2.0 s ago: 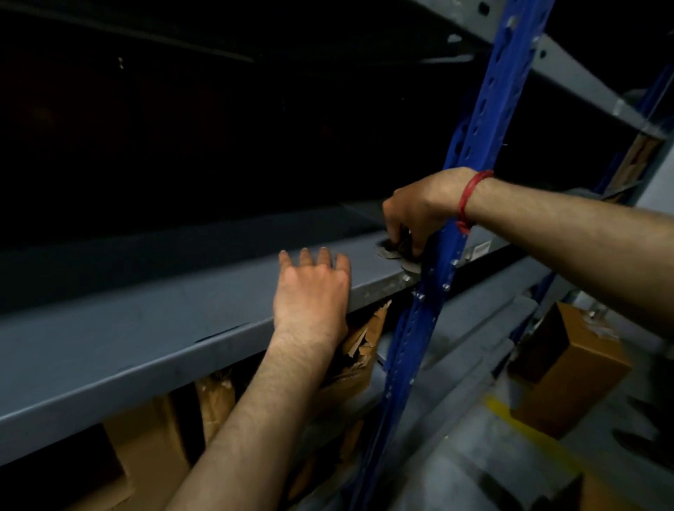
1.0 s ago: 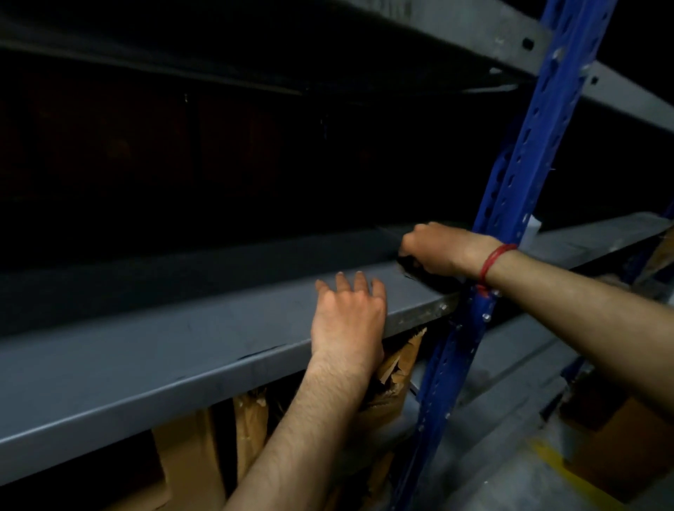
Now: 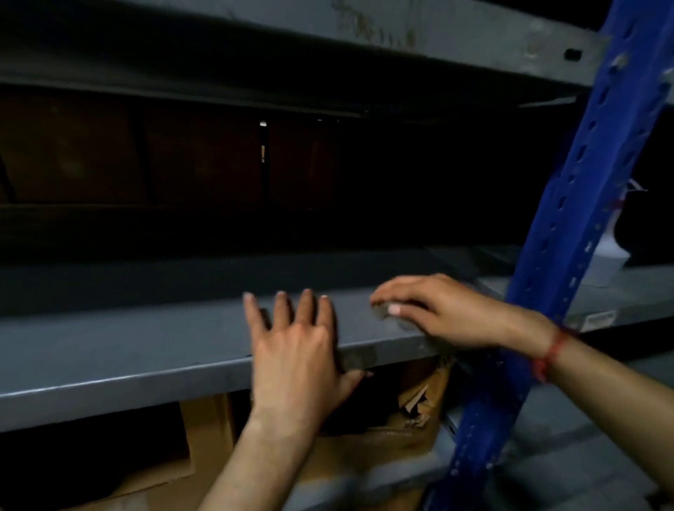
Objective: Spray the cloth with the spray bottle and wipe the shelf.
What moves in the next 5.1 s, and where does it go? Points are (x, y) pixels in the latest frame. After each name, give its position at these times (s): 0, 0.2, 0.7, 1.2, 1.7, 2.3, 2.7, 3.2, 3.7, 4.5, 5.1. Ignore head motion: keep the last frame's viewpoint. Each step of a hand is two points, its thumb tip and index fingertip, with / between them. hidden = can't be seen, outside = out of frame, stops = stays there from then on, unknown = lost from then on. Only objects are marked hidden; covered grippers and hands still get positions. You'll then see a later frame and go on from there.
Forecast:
small grey cloth: (392, 314) (379, 317) (354, 313) (333, 321) (303, 338) (291, 313) (292, 335) (219, 353) (194, 318) (79, 394) (135, 291)
left hand: (374, 359)/(330, 277) (369, 367)/(296, 297) (358, 368)/(292, 303) (335, 378)/(279, 291) (331, 376)/(264, 302) (335, 374)/(265, 307) (330, 376)/(263, 311) (204, 397)/(151, 303) (203, 399)/(138, 320) (64, 417)/(2, 351) outside
right hand: (390, 305)/(371, 295) (377, 305)/(357, 298) (350, 299)/(324, 290) (319, 312)/(297, 304) (292, 347)/(284, 342) (293, 325)/(260, 290) (302, 339)/(265, 320) (222, 352)/(190, 340) (199, 318)/(172, 311) (76, 379)/(45, 369) (132, 286)/(114, 280)

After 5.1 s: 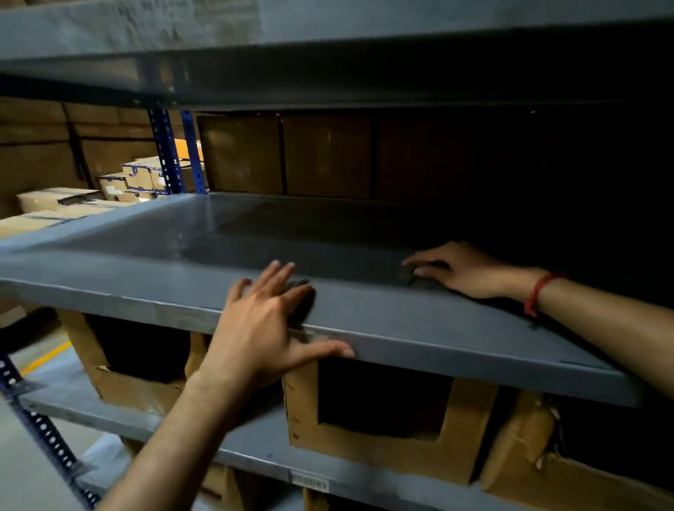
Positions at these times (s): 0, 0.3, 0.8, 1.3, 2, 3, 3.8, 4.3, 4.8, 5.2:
small grey cloth: (413, 275) (351, 313) (365, 268) (348, 268) (233, 317) (214, 284) (228, 244) (182, 251) (111, 273) (85, 271)
left hand: (348, 346)/(314, 277) (339, 347)/(305, 275) (334, 349)/(299, 274) (267, 329)/(259, 251) (263, 329)/(203, 231) (227, 324)/(181, 233) (159, 316)/(119, 243) (114, 296)/(95, 229) (99, 296)/(76, 234) (95, 293)/(70, 232)
right hand: (413, 270)/(396, 263) (355, 312)/(333, 300) (366, 260)/(351, 256) (350, 262)/(338, 256) (240, 307)/(215, 298) (219, 282)/(201, 277) (230, 239)/(222, 233) (179, 244)/(171, 242) (108, 276)/(86, 269) (72, 276)/(68, 267)

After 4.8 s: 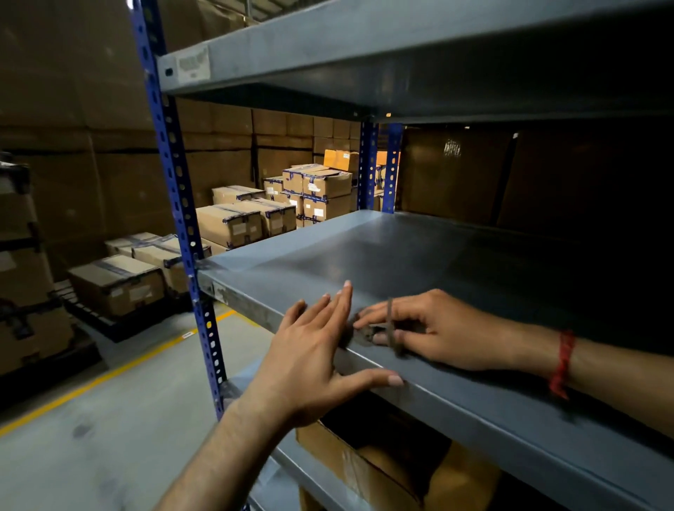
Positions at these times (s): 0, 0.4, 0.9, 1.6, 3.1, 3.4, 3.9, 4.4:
small grey cloth: (381, 333) (354, 323) (385, 286) (325, 313) (270, 260) (218, 277) (204, 258) (252, 246)
left hand: (394, 380)/(352, 274) (393, 377)/(347, 271) (393, 331)/(351, 274) (316, 241)/(326, 239) (241, 290)/(207, 256) (243, 286)/(178, 253) (244, 289)/(229, 261) (261, 277)/(247, 273)
right hand: (378, 335)/(354, 320) (346, 330)/(331, 310) (391, 287)/(374, 277) (334, 313)/(312, 312) (274, 259)/(259, 251) (226, 275)/(203, 265) (214, 257)/(203, 260) (263, 245)/(248, 242)

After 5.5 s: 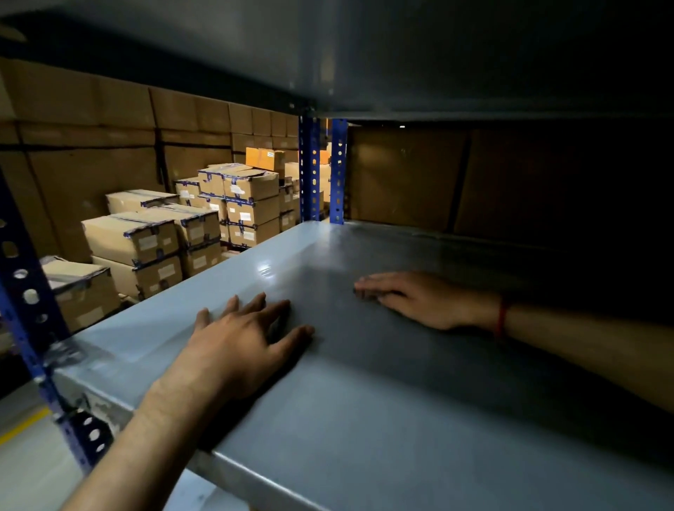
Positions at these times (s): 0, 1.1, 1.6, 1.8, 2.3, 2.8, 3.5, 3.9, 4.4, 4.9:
small grey cloth: (365, 294) (270, 249) (303, 236) (314, 232) (330, 224) (332, 226) (335, 228) (364, 232) (391, 237) (412, 238)
left hand: (309, 327)/(291, 296) (297, 298)/(288, 287) (296, 266)/(296, 249) (295, 279)/(293, 259) (304, 276)/(287, 283) (303, 272)/(289, 281) (298, 276)/(298, 260) (301, 281)/(302, 259) (317, 278)/(313, 261) (334, 291)/(334, 267)
right hand: (382, 292)/(359, 280) (271, 247)/(261, 252) (276, 250)/(265, 245) (318, 234)/(311, 235) (332, 226)/(332, 230) (329, 223)/(330, 222) (343, 230)/(337, 235) (377, 236)/(362, 234) (403, 244)/(388, 244) (422, 243)/(406, 241)

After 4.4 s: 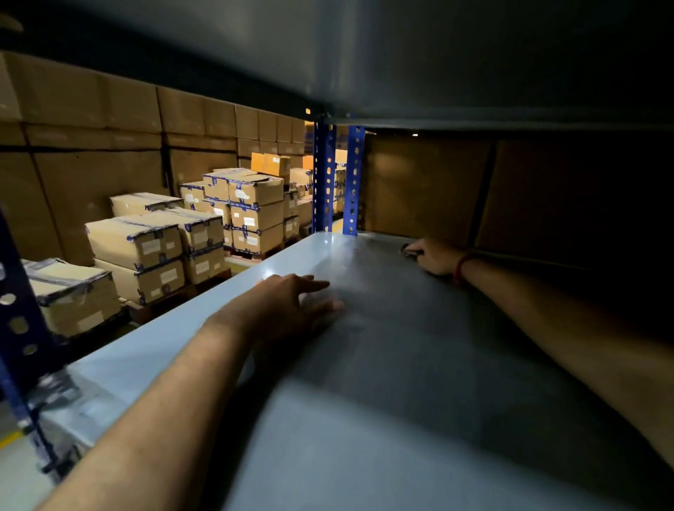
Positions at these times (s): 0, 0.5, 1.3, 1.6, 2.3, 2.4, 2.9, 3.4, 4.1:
small grey cloth: (410, 251) (433, 253) (379, 302) (430, 297) (435, 425) (461, 352) outside hidden hidden
left hand: (340, 302)/(332, 279) (360, 317)/(355, 287) (373, 332)/(375, 278) (415, 395)/(404, 327) (474, 444)/(412, 351) outside/(433, 364) outside unknown
right hand: (423, 259)/(406, 259) (443, 258)/(426, 255) (409, 307)/(382, 301) (453, 300)/(428, 292) (466, 415)/(417, 409) (493, 358)/(449, 346) outside unknown

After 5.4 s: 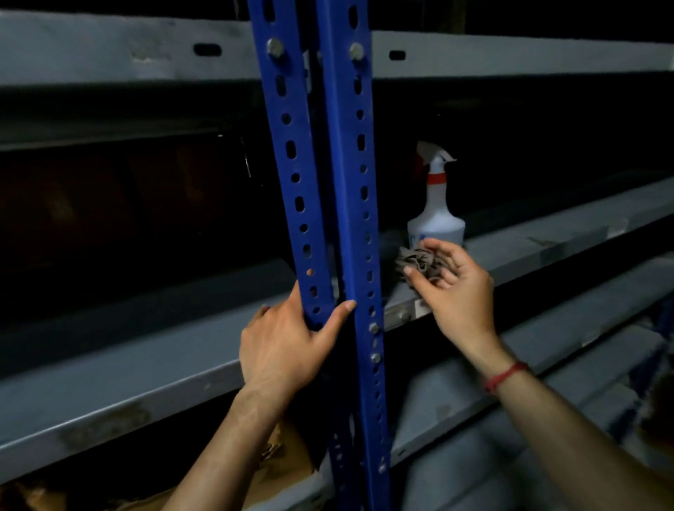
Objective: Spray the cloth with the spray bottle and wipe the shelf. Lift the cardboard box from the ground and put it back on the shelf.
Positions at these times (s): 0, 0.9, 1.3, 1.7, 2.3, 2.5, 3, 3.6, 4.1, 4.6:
left hand: (353, 301)/(326, 297) (145, 470)/(81, 413) unknown
right hand: (409, 274)/(423, 245) (156, 443)/(169, 370) unknown

